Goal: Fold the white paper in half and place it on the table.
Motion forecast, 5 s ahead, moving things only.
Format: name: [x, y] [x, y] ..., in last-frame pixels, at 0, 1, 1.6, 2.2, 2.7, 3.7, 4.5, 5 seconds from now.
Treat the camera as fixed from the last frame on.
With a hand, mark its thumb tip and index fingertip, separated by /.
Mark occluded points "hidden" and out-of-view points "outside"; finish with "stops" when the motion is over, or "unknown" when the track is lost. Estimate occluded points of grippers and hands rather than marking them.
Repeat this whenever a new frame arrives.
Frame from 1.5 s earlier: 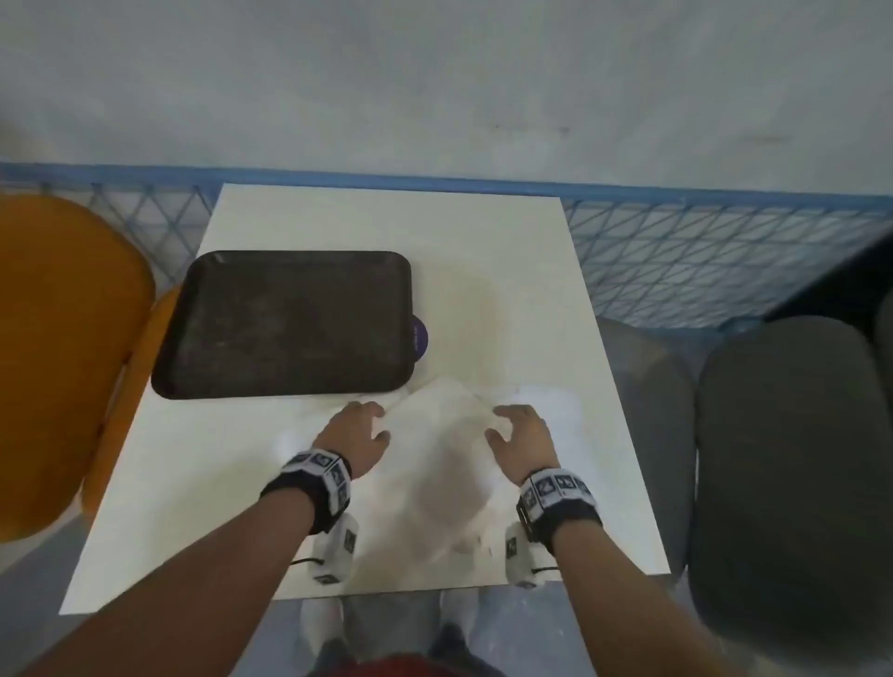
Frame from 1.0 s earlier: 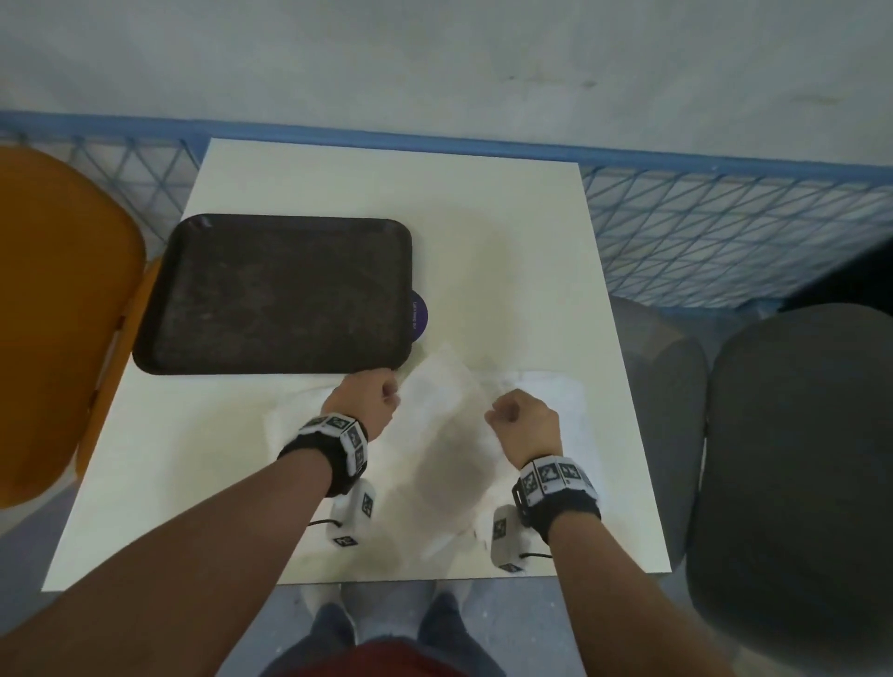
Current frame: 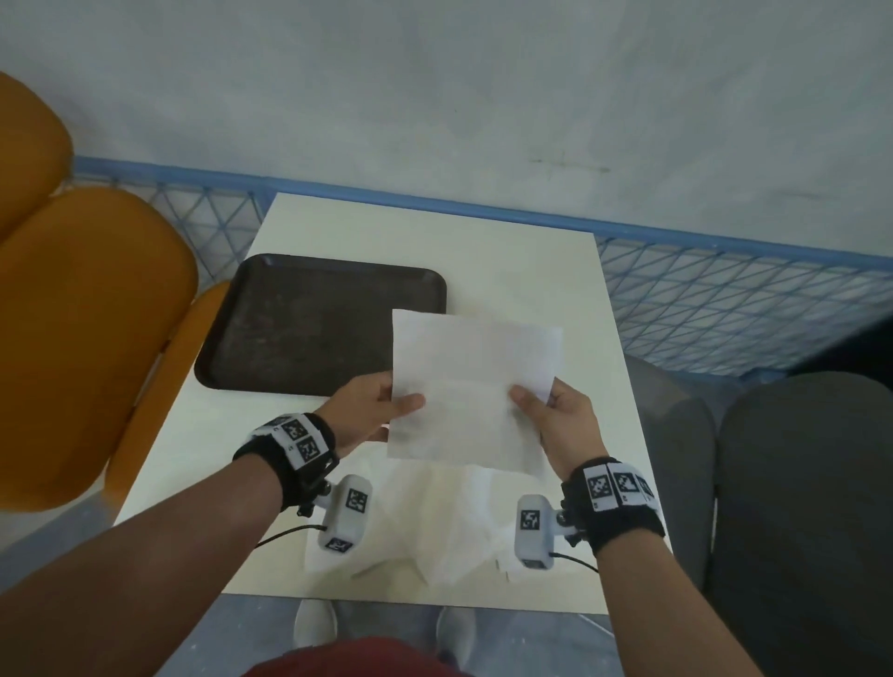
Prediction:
white paper sheet: [472, 391] [462, 461] [459, 508] [480, 474] [511, 356] [515, 347] stops
white paper sheet: hidden hidden hidden hidden [476, 469] [474, 385] [466, 448] [472, 490]
left hand: [422, 392]/[428, 383] [391, 412]/[426, 409] [441, 490]/[458, 454] [469, 439]/[468, 432] [439, 420]/[431, 420] [436, 372]/[434, 359] [383, 427]/[428, 415] [431, 466]/[441, 438]
right hand: [517, 389]/[514, 384] [528, 449]/[536, 431] [458, 503]/[475, 463] [497, 449]/[492, 446] [516, 329]/[518, 332] [514, 390]/[511, 388] [539, 442]/[532, 428] [525, 475]/[514, 461]

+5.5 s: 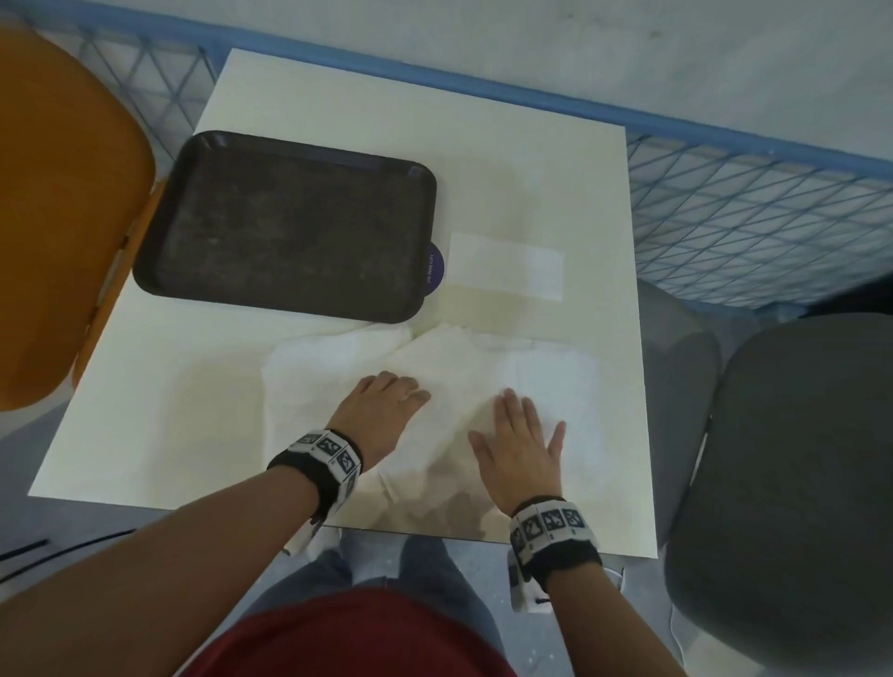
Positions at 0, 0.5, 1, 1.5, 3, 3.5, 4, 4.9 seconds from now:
white paper sheet: [449, 433] [456, 377] [498, 259] [504, 261] [504, 261] [504, 261] [504, 261] hidden
white paper sheet: hidden hidden [439, 393] [447, 355] [438, 395] [447, 437] [463, 427] [497, 250]
left hand: [394, 416]/[427, 390] [415, 354]/[403, 336] [397, 348]/[394, 353] [414, 304]/[417, 305] [362, 350]/[387, 346] [410, 428]/[432, 395] [408, 407]/[433, 385] [416, 362]/[406, 353]
right hand: [477, 431]/[498, 397] [499, 347]/[493, 342] [513, 242]/[514, 242] [510, 328]/[506, 262] [525, 369]/[533, 344] [489, 408]/[501, 382] [499, 431]/[518, 397] [502, 231]/[501, 231]

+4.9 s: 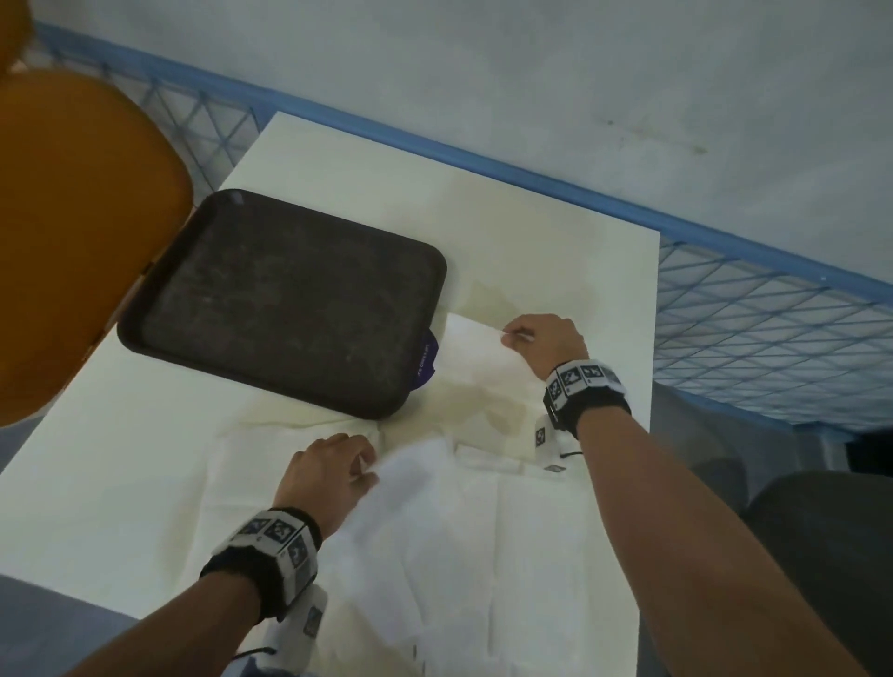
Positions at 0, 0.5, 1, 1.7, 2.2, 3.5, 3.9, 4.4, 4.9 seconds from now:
white paper sheet: [405, 523] [383, 522] [381, 509] [393, 479] [387, 493] [398, 552] [397, 541] [486, 357] [500, 363]
white paper sheet: hidden hidden hidden hidden hidden hidden hidden [407, 535] [385, 506]
left hand: [381, 472]/[373, 459] [361, 448]/[365, 442] [367, 451]/[364, 454] [301, 436]/[323, 429] [291, 454]/[318, 439] [334, 534]/[376, 512] [376, 494]/[388, 476] [368, 459]/[364, 448] [362, 437]/[364, 433]
right hand: [505, 335]/[505, 333] [492, 417]/[500, 403] [441, 525]/[481, 481] [464, 495]/[495, 450] [482, 514]/[470, 493] [415, 580]/[456, 532] [436, 520]/[431, 509] [511, 343]/[512, 343] [497, 384]/[508, 369]

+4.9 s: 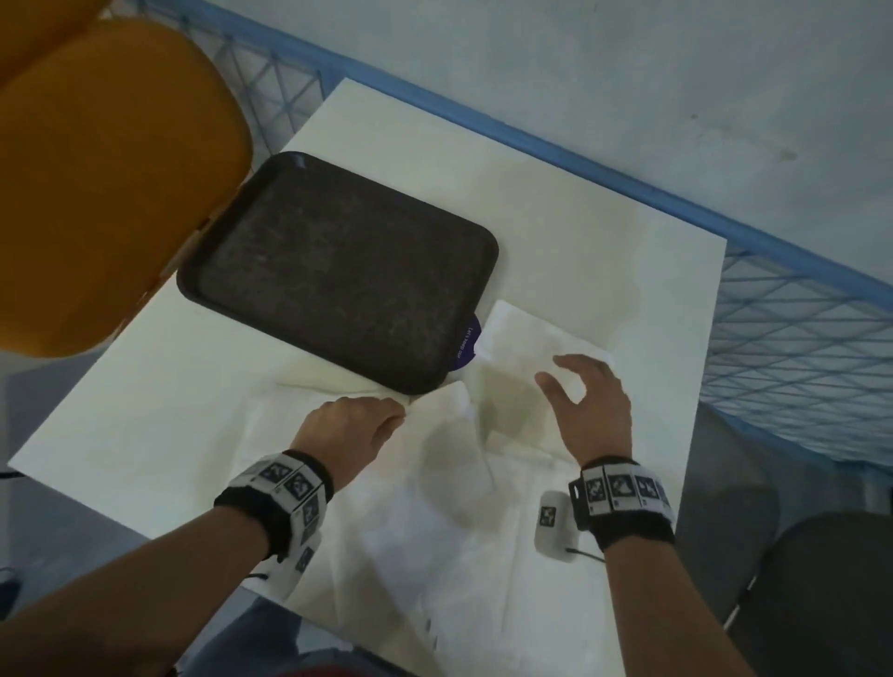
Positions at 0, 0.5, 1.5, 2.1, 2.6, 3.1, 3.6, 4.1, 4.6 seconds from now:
white paper sheet: [416, 482] [425, 434] [388, 493] [395, 543] [410, 540] [428, 505] [520, 354] [539, 356] [539, 356]
white paper sheet: hidden hidden hidden hidden hidden hidden [410, 470] [415, 468] [457, 385]
left hand: [401, 411]/[402, 407] [390, 396]/[390, 394] [313, 419]/[317, 422] [325, 474]/[360, 461] [351, 509]/[400, 492] [398, 447]/[416, 429] [396, 412]/[398, 398] [427, 407]/[430, 402] [388, 371]/[390, 346]
right hand: [541, 376]/[553, 362] [446, 480]/[501, 427] [502, 567]/[500, 562] [464, 555]/[480, 516] [428, 547]/[468, 508] [462, 490]/[459, 477] [548, 336]/[547, 337] [554, 339]/[559, 326] [505, 425]/[507, 404]

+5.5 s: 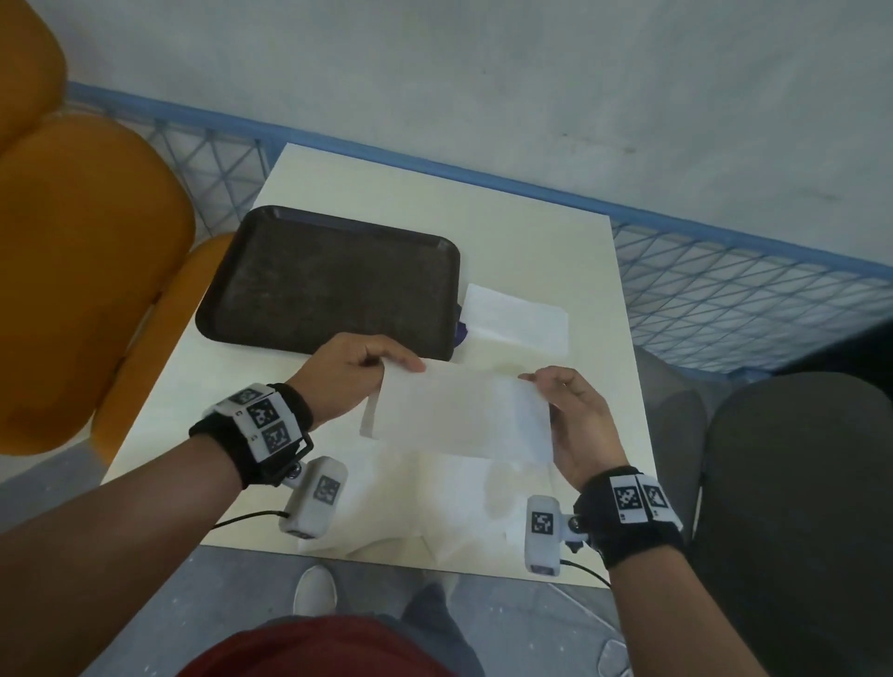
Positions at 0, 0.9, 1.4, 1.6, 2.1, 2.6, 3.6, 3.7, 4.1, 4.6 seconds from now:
white paper sheet: [460, 413] [456, 459] [467, 433] [499, 383] [499, 317] [515, 320] stops
white paper sheet: hidden hidden hidden hidden [466, 430] [463, 363] [483, 396] [486, 391] [468, 447] [448, 475]
left hand: [391, 371]/[420, 368] [422, 438]/[439, 414] [442, 399]/[453, 391] [437, 388]/[431, 376] [443, 383]/[441, 377] [441, 329]/[441, 329] [406, 340]/[426, 342] [416, 340]/[434, 343] [393, 390]/[416, 392] [424, 466]/[444, 437]
right hand: [537, 389]/[537, 385] [479, 458]/[497, 431] [495, 407]/[485, 404] [527, 353]/[520, 354] [519, 297]/[517, 293] [546, 342]/[541, 339] [586, 397]/[579, 391] [599, 384]/[583, 379] [526, 442]/[541, 403] [444, 489]/[457, 445]

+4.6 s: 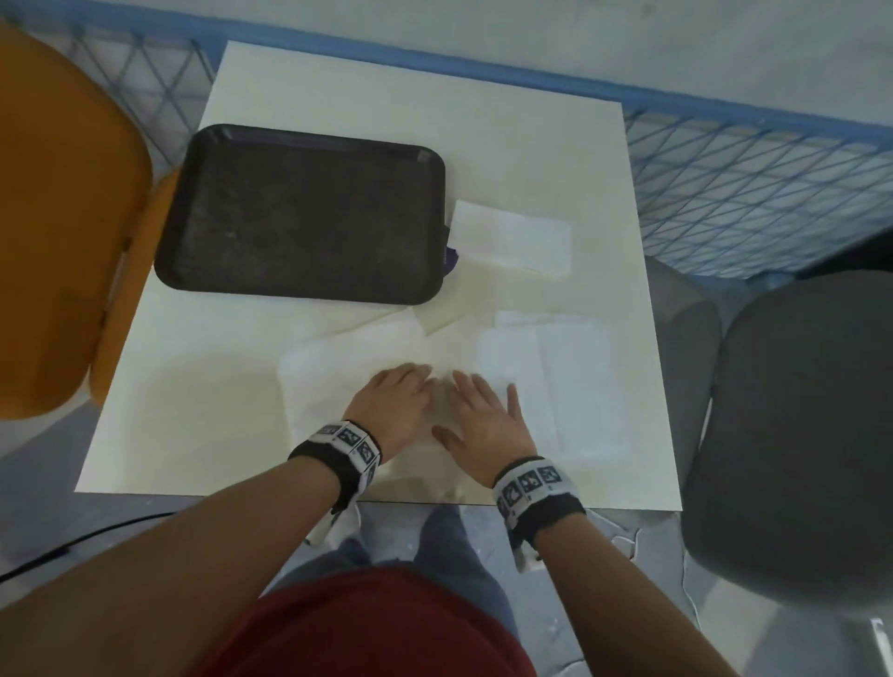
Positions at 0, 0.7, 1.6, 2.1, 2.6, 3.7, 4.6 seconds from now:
white paper sheet: [444, 412] [476, 363] [501, 226] [508, 228] [515, 230] stops
white paper sheet: hidden hidden [480, 347] [495, 278] [492, 319] [463, 413] [567, 305]
left hand: [418, 404]/[438, 373] [428, 335]/[431, 322] [446, 304]/[436, 305] [434, 246]/[444, 245] [419, 317]/[434, 291] [454, 401]/[466, 368] [503, 344]/[522, 317]
right hand: [440, 426]/[452, 380] [507, 325]/[499, 323] [522, 205]/[515, 200] [541, 299]/[535, 275] [552, 333]/[549, 314] [471, 417]/[477, 374] [596, 267]/[584, 264]

